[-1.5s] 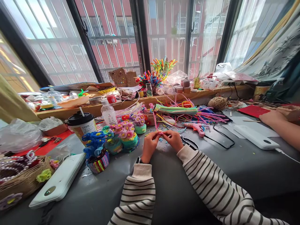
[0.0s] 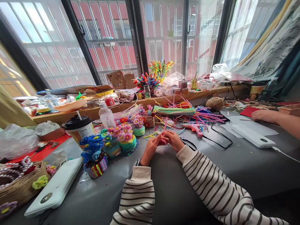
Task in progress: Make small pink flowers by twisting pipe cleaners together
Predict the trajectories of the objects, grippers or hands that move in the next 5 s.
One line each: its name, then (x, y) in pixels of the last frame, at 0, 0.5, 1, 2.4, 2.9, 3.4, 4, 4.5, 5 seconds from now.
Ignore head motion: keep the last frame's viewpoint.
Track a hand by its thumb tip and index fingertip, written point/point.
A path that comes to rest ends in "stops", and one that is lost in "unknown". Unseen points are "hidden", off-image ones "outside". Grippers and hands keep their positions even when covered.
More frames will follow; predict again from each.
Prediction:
pink pipe cleaner flower: (163, 136) (159, 134) (159, 134) (155, 135) (156, 138) (157, 139) (156, 135) (160, 135) (161, 137)
left hand: (161, 135)/(168, 140) (161, 136)/(158, 134) (161, 136)/(159, 133) (150, 131)/(155, 137) (152, 132)/(155, 138) (152, 132)/(155, 138) (152, 129)/(156, 132) (152, 128)/(160, 132) (158, 131)/(165, 134)
right hand: (164, 132)/(163, 135) (165, 130)/(163, 132) (160, 134)/(160, 134) (154, 138)/(154, 138) (154, 138)/(154, 140) (154, 138)/(155, 140) (158, 133)/(158, 134) unknown

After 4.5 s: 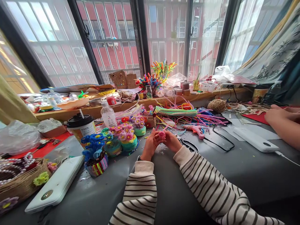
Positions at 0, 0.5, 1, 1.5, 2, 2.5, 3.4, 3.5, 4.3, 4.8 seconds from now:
pink pipe cleaner flower: (161, 135) (162, 138) (164, 138) (166, 138) (166, 140) (167, 140) (150, 127) (149, 128) (148, 132) (153, 130)
yellow pipe cleaner: (147, 137) (147, 137) (147, 137) (147, 137) (147, 137) (147, 137) (147, 137) (147, 137) (162, 135) (163, 132)
left hand: (154, 128)/(162, 132) (159, 131)/(166, 135) (161, 133)/(167, 139) (163, 135)/(168, 142) (164, 135)/(169, 142) (164, 135)/(169, 144) (152, 135)/(153, 134) (151, 137)/(152, 134) (152, 137)/(153, 137) (158, 135)/(157, 135)

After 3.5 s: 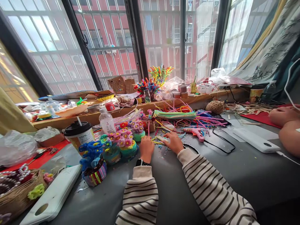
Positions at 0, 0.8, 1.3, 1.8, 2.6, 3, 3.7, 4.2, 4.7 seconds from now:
yellow pipe cleaner: (159, 143) (162, 139) (163, 136) (163, 137) (162, 136) (163, 136) (153, 129) (159, 133) (162, 136)
left hand: (151, 142)/(152, 139) (152, 142)/(153, 142) (157, 140)/(157, 140) (158, 141)/(158, 141) (157, 141)/(158, 142) (157, 141)/(157, 141) (149, 139)/(150, 139) (155, 139)/(155, 139) (156, 139)/(156, 140)
right hand: (163, 141)/(164, 138) (172, 139)/(169, 136) (160, 138)/(159, 140) (159, 139)/(160, 141) (166, 132)/(166, 133) (171, 129)/(170, 131) (160, 142)/(157, 142) (160, 138)/(160, 139) (167, 131)/(166, 133)

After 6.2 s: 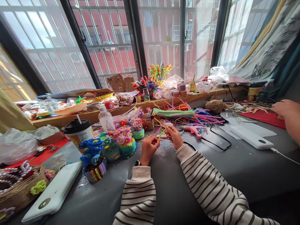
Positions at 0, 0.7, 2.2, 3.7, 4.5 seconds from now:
yellow pipe cleaner: (161, 134) (159, 136) (158, 136) (157, 144) (155, 149)
right hand: (166, 128)/(165, 127) (161, 134)/(160, 136) (159, 136)/(159, 137) (162, 133)/(161, 135) (160, 135)/(162, 139)

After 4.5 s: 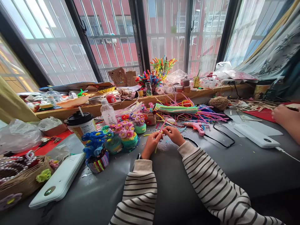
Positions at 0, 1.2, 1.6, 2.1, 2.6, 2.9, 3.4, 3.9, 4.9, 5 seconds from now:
pink pipe cleaner flower: (161, 130) (154, 125) (151, 125) (151, 125) (152, 125) (149, 126) (146, 126) (149, 126) (153, 127) (154, 127)
yellow pipe cleaner: (157, 144) (158, 137) (156, 135) (155, 134) (155, 127) (155, 128) (153, 127) (156, 129) (158, 132) (159, 132)
large black-handled scissors: (189, 141) (189, 141) (177, 138) (182, 139) (185, 137) (185, 136) (177, 145) (177, 145) (174, 145) (174, 146)
left hand: (162, 134)/(163, 140) (157, 131)/(160, 132) (154, 130)/(158, 131) (153, 130)/(157, 130) (153, 130)/(156, 133) (155, 130)/(155, 131) (153, 130)/(153, 130) (155, 131)/(155, 131) (158, 133)/(158, 132) (158, 134)/(159, 133)
right hand: (162, 130)/(163, 134) (173, 130)/(175, 133) (174, 138)/(177, 138) (187, 144)/(187, 142) (186, 140)/(190, 145) (189, 144)/(185, 146) (185, 152)/(185, 159) (183, 151)/(183, 158) (180, 149)/(182, 159) (181, 149)/(182, 159)

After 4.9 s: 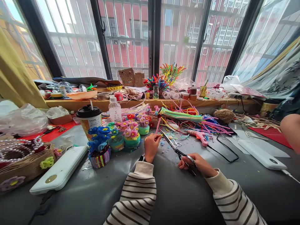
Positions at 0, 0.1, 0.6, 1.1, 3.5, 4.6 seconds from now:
left hand: (161, 137)/(161, 136) (161, 137)/(162, 137) (162, 141)/(163, 141) (160, 142)/(162, 143) stops

